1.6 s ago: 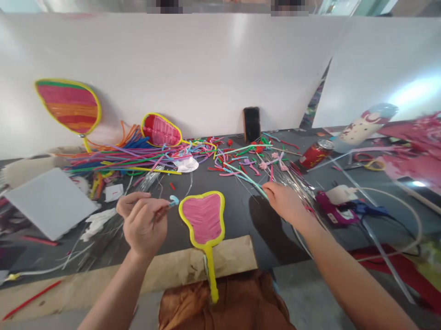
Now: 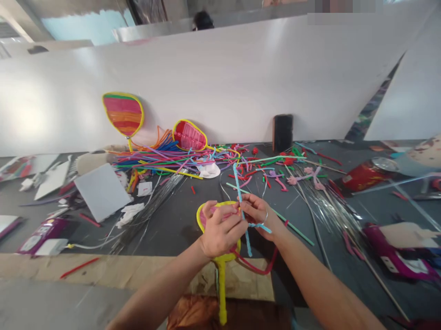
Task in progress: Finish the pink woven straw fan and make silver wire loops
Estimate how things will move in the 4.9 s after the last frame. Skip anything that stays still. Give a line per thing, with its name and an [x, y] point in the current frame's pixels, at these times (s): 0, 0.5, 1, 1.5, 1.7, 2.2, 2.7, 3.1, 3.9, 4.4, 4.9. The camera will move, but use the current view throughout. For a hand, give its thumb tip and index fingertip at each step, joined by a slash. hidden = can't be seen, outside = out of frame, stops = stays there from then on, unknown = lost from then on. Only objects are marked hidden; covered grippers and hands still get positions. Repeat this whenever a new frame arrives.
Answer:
pink woven fan with yellow rim and handle: [219, 257] [219, 257] [219, 257] [219, 257] [219, 257] [184, 201] [192, 204] stops
silver wire loop with blue and pink ties: [245, 205] [245, 197] [234, 200] [208, 196] [197, 194] [197, 199] [197, 187] [191, 190] [189, 189] [237, 219] [227, 226]
light blue pipe cleaner stick: [242, 210] [245, 211] [239, 217] [249, 263] [234, 262] [239, 217] [234, 219] [277, 193] [252, 234] [230, 246] [230, 246]
bent dark pink pipe cleaner: [265, 271] [267, 269] [265, 272] [251, 265] [244, 264] [215, 243] [216, 242] [274, 181] [286, 187] stops
left hand: [241, 221]/[247, 225] [236, 214]/[241, 217] [227, 216]/[233, 221] [198, 204]/[201, 211] [187, 208]/[189, 213] [185, 215]/[189, 221] [188, 203]/[189, 208] [185, 207]/[184, 211] [186, 209]/[187, 212] [225, 239]/[232, 244] [220, 250]/[228, 253]
right hand: [240, 204]/[239, 201] [243, 202]/[243, 196] [238, 209]/[240, 202] [243, 246]/[246, 245] [231, 248]/[237, 251] [236, 214]/[234, 202] [247, 231]/[239, 222] [284, 206]/[280, 194] [264, 222]/[256, 224] [275, 233]/[264, 239] [235, 219]/[230, 217]

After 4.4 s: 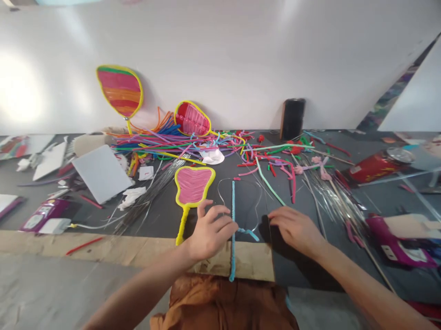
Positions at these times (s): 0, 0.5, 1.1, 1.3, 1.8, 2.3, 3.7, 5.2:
silver wire loop with blue and pink ties: [240, 204] [230, 211] [235, 214] [234, 214] [233, 213] stops
left hand: [228, 224]/[235, 229] [223, 234]/[230, 237] [229, 241]/[234, 245] [229, 241]/[234, 244] [229, 240]/[234, 243] stops
right hand: [278, 219]/[266, 225] [238, 205]/[233, 203] [230, 205]/[229, 206] [230, 205]/[229, 205] [231, 205]/[230, 204] [249, 190]/[241, 185] [236, 283]/[231, 275] [237, 281]/[232, 275]

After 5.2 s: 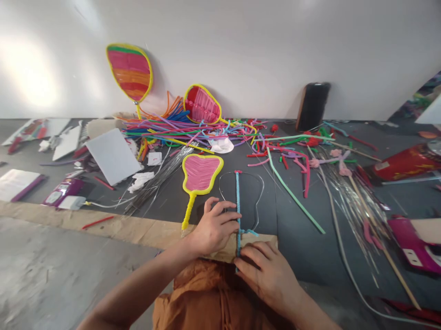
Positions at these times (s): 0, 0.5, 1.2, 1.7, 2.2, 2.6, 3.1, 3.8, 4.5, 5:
left hand: [232, 226]/[237, 230] [232, 225]/[238, 229] [232, 226]/[237, 230] [233, 225]/[237, 231] [228, 253]/[233, 254] [237, 254]/[236, 254] [238, 263]/[243, 242] [250, 239]/[240, 231] [231, 233]/[232, 237] [236, 169]/[240, 168]
right hand: [239, 267]/[235, 262] [239, 273]/[234, 262] [244, 233]/[243, 228] [245, 229]/[242, 232] stops

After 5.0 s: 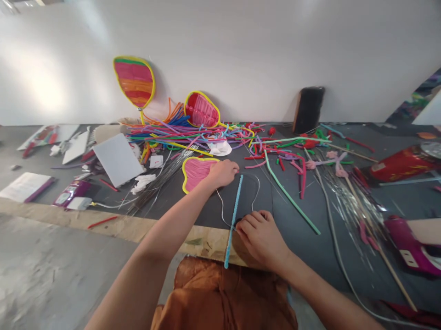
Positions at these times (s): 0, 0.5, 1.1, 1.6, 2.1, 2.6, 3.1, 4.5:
left hand: [234, 171]/[238, 170] [237, 173]/[239, 174] [240, 175]/[237, 176] [237, 177]/[237, 179] [241, 174]/[241, 173] [245, 173]/[245, 170] [234, 167]/[233, 167] [229, 170]/[229, 166]

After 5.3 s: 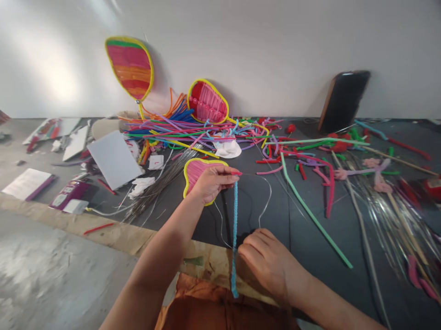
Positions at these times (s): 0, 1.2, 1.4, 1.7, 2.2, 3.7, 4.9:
silver wire loop with blue and pink ties: [243, 207] [243, 207] [242, 207] [243, 207] [244, 207] [244, 209] [256, 218]
left hand: [239, 178]/[238, 173] [239, 179]/[239, 172] [239, 178]/[239, 172] [239, 179]/[238, 173] [239, 177]/[241, 168] [240, 246]/[245, 251] [239, 245]/[238, 261]
right hand: [248, 252]/[245, 259] [246, 251]/[243, 257] [244, 252]/[243, 257] [244, 252]/[243, 256] [250, 246]/[246, 251] [254, 243]/[255, 250] [253, 244]/[252, 250]

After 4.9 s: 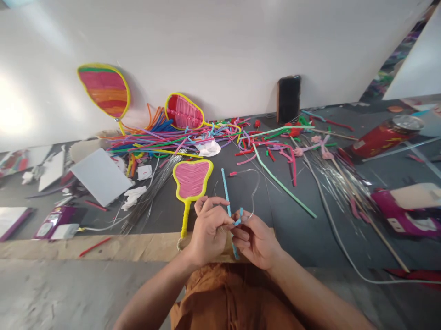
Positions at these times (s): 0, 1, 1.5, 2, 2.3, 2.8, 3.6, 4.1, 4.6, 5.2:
silver wire loop with blue and pink ties: [238, 194] [231, 190] [243, 200] [232, 191] [234, 193] [232, 189] [235, 196] [232, 190] stops
left hand: [228, 218]/[230, 230] [224, 212]/[228, 221] [235, 229]/[234, 239] [226, 213]/[228, 223] [225, 216]/[236, 225] [225, 213]/[229, 221] [224, 218]/[233, 226] [221, 212]/[231, 218] [225, 213]/[235, 220] [225, 209]/[234, 217]
right hand: [239, 214]/[240, 221] [253, 213]/[249, 212] [245, 220]/[241, 226] [245, 222]/[245, 224] [253, 218]/[247, 220] [248, 221]/[244, 214] [247, 217]/[243, 215] [249, 218]/[246, 219] [250, 211]/[245, 212] [247, 212]/[246, 215]

